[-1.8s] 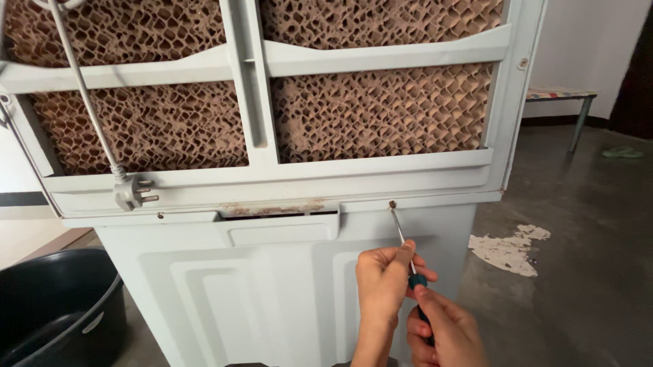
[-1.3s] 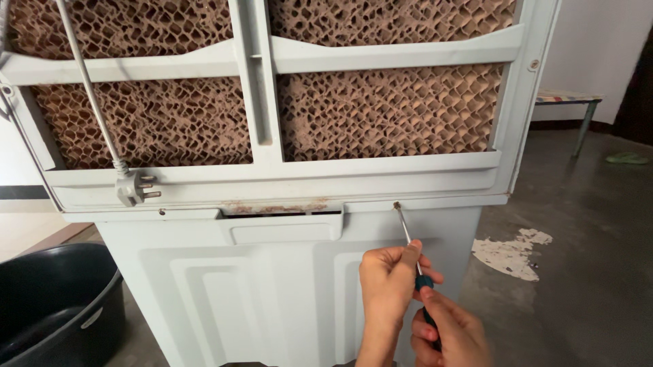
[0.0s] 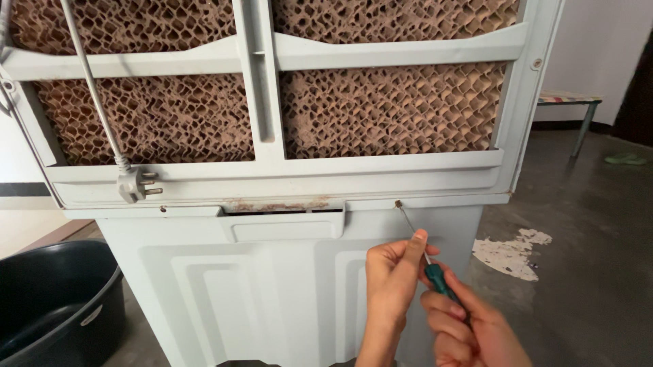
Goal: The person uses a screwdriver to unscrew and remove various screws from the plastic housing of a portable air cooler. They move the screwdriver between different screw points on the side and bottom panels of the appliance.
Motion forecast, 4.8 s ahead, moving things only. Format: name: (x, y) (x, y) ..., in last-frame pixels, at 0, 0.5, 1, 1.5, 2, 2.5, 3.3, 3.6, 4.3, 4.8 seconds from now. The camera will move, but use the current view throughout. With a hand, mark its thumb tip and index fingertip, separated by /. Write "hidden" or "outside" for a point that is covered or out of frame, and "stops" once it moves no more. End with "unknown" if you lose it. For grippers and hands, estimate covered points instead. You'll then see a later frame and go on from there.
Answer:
green-handled screwdriver: (431, 265) (433, 261) (437, 260) (443, 261) (432, 240) (460, 272) (306, 251) (305, 249) (299, 257) (297, 258)
left hand: (421, 233)/(434, 260) (369, 217)/(362, 214) (347, 238)/(339, 209) (339, 245)/(331, 210) (341, 247)/(328, 212) (344, 243)/(327, 213) (311, 230)/(311, 210) (310, 233)/(311, 213) stops
right hand: (451, 277)/(429, 279) (439, 281)/(439, 256) (438, 279)/(437, 260) (457, 294)/(450, 259) (446, 276)/(444, 238) (470, 288)/(452, 260) (407, 197)/(394, 209) (407, 198)/(403, 202) (401, 201)/(403, 210) (411, 200)/(405, 204)

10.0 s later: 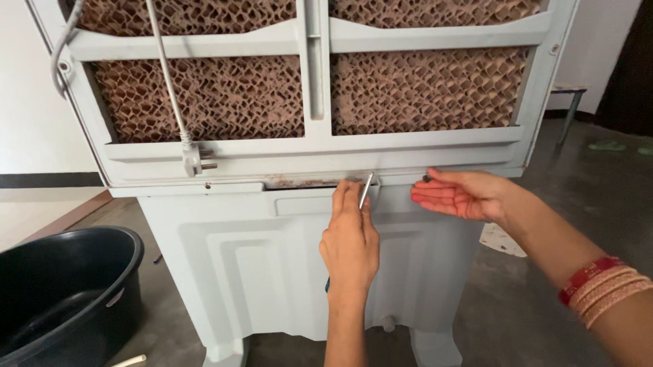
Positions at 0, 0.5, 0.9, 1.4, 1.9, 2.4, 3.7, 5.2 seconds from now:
green-handled screwdriver: (353, 226) (354, 226) (356, 227) (363, 227) (362, 225) (419, 212) (532, 168) (509, 175)
small rusty screw: (426, 178) (429, 178) hidden hidden hidden (437, 165) (425, 170) hidden
left hand: (363, 204)/(359, 187) (363, 203)/(360, 188) (367, 203)/(361, 185) (365, 211)/(368, 175) (365, 205)/(371, 175) (421, 186)/(425, 191) (438, 167)/(425, 178) (429, 165)/(425, 178)
right hand: (430, 173)/(421, 185) (427, 179)/(430, 183) (419, 177)/(423, 194) (421, 177)/(429, 187) (423, 179)/(420, 193) (420, 239)/(406, 222) (515, 162)/(509, 178) (490, 172)/(487, 186)

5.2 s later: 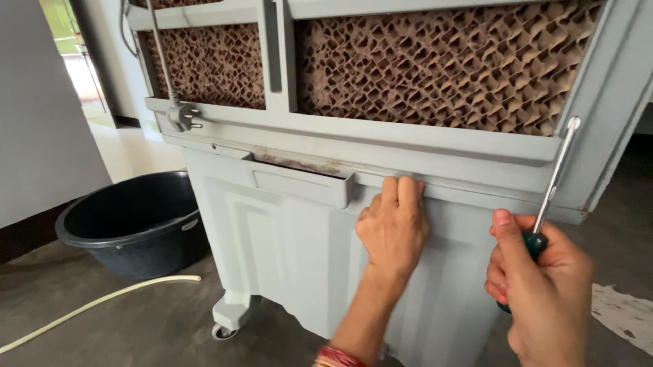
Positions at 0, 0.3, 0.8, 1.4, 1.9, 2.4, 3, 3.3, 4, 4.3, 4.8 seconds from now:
green-handled screwdriver: (537, 229) (533, 230) (470, 239) (436, 221) (443, 218) (411, 216) (456, 227) (431, 293) (415, 286) (406, 277) (426, 259)
small rusty screw: hidden (412, 185) (415, 187) (415, 187) (415, 187) (396, 185) (367, 180) (367, 180) (366, 183) (339, 177) (325, 183)
left hand: (418, 181)/(408, 197) (427, 187)/(410, 194) (379, 199)/(354, 168) (387, 186)/(369, 103) (375, 174)/(357, 123) (368, 176)/(354, 129) (355, 172)/(346, 133) (346, 165)/(341, 135) (352, 174)/(341, 134) (344, 170)/(340, 135) (335, 154)/(328, 133)
right hand: (498, 215)/(494, 235) (497, 215)/(491, 234) (443, 239)/(441, 259) (407, 207)/(462, 177) (405, 206)/(432, 194) (398, 192)/(409, 187) (418, 215)/(431, 224) (435, 296)/(415, 291) (426, 285)/(395, 276) (425, 278)/(387, 266) (437, 302)/(434, 238)

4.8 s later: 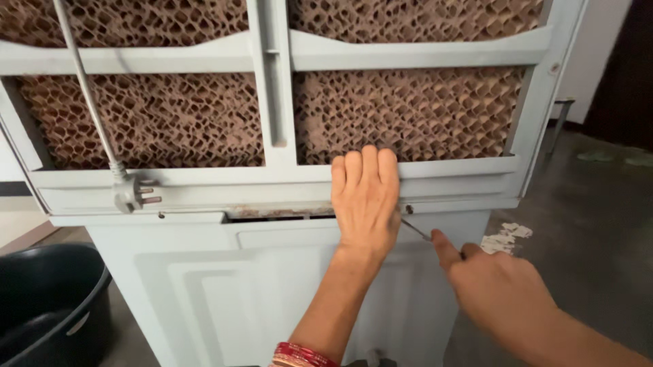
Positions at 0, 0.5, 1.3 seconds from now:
green-handled screwdriver: (449, 251) (473, 284) (457, 226)
small rusty screw: (409, 209) (409, 209) (399, 219)
left hand: (381, 185)/(388, 170) (389, 198)/(390, 174) (388, 186)/(386, 176)
right hand: (473, 278)/(447, 233) (441, 274)/(444, 300) (415, 213)/(404, 223)

